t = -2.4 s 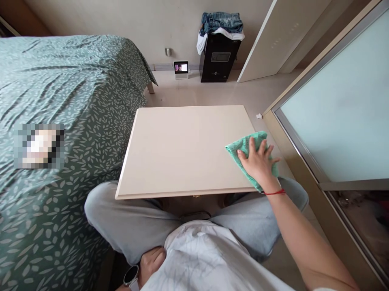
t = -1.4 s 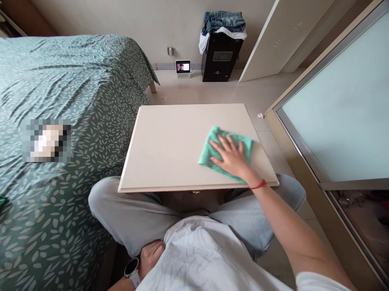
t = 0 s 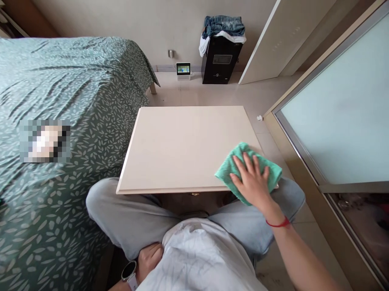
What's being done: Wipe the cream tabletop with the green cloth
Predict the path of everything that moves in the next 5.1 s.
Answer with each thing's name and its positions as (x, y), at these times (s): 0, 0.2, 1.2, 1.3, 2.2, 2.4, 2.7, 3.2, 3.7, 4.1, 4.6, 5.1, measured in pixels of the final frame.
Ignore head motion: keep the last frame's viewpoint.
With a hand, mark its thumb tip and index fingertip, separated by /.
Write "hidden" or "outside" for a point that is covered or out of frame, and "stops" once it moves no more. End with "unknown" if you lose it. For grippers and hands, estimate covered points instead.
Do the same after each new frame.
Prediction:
green cleaning cloth: (248, 173) (253, 161) (152, 120) (149, 120) (165, 124) (215, 121) (237, 130) (139, 153) (241, 140) (201, 141) (153, 156) (240, 155)
right hand: (231, 171)/(230, 156) (242, 156)/(242, 143) (139, 124)/(140, 114) (134, 127)/(134, 117) (153, 128)/(152, 117) (201, 120)/(202, 111) (220, 122)/(227, 115) (121, 162)/(118, 150) (224, 135)/(229, 124) (184, 143)/(191, 128) (140, 167)/(135, 150) (219, 149)/(225, 137)

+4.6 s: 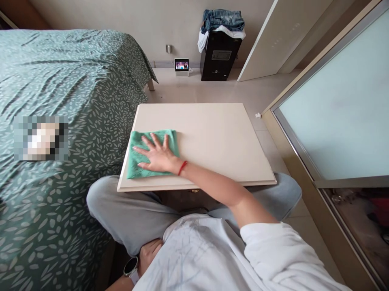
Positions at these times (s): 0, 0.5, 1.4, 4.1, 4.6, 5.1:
green cleaning cloth: (153, 154) (239, 153) (221, 168) (138, 151) (242, 140) (175, 145)
right hand: (141, 165)/(135, 148) (219, 147)/(225, 135) (205, 175)/(203, 156) (122, 164)/(115, 151) (226, 139)/(231, 124) (158, 156)/(159, 136)

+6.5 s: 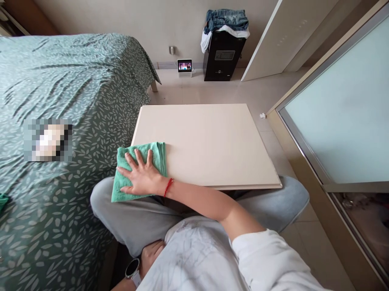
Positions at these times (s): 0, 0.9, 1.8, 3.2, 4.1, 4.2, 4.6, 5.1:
green cleaning cloth: (139, 171) (250, 133) (150, 137) (188, 143) (136, 171) (134, 174) (215, 172) (248, 132)
right hand: (123, 188)/(119, 166) (239, 130)/(242, 120) (141, 147)/(132, 136) (174, 148)/(171, 135) (115, 187)/(116, 167) (113, 192)/(112, 171) (198, 181)/(197, 160) (238, 128)/(243, 118)

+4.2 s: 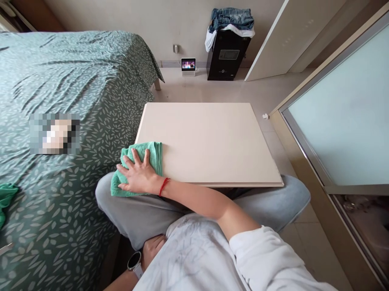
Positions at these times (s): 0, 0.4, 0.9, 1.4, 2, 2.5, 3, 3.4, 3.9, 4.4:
green cleaning cloth: (137, 169) (217, 170) (250, 131) (175, 113) (178, 128) (236, 136) (141, 161) (239, 141) (170, 157) (179, 169)
right hand: (117, 186)/(116, 166) (200, 178)/(199, 157) (240, 127)/(246, 118) (161, 116)/(165, 103) (168, 136)/(162, 124) (219, 130)/(225, 120) (128, 173)/(118, 163) (223, 139)/(224, 127) (152, 165)/(156, 147) (163, 179)/(162, 161)

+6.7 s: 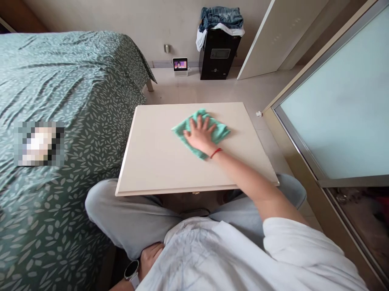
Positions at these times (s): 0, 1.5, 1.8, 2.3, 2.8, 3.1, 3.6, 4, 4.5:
green cleaning cloth: (201, 133) (148, 166) (161, 167) (249, 165) (136, 180) (183, 172) (235, 159) (133, 178) (244, 156)
right hand: (185, 131)/(190, 120) (128, 178)/(131, 156) (146, 179)/(142, 162) (229, 157)/(235, 146) (118, 197)/(111, 180) (169, 182)/(166, 163) (211, 157)/(219, 141) (113, 202)/(108, 173) (223, 155)/(226, 140)

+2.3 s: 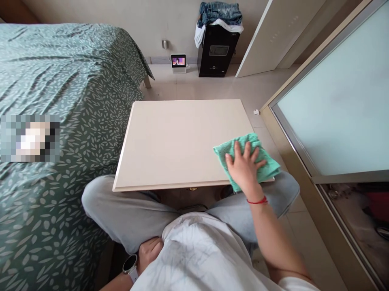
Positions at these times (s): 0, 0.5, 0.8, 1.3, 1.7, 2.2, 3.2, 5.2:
green cleaning cloth: (246, 161) (133, 176) (181, 168) (232, 156) (131, 174) (240, 153) (192, 135) (144, 146)
right hand: (226, 153)/(232, 142) (115, 193)/(108, 176) (166, 178)/(163, 160) (208, 154)/(217, 138) (110, 198)/(105, 169) (220, 151)/(223, 137) (180, 141)/(179, 126) (133, 156)/(127, 140)

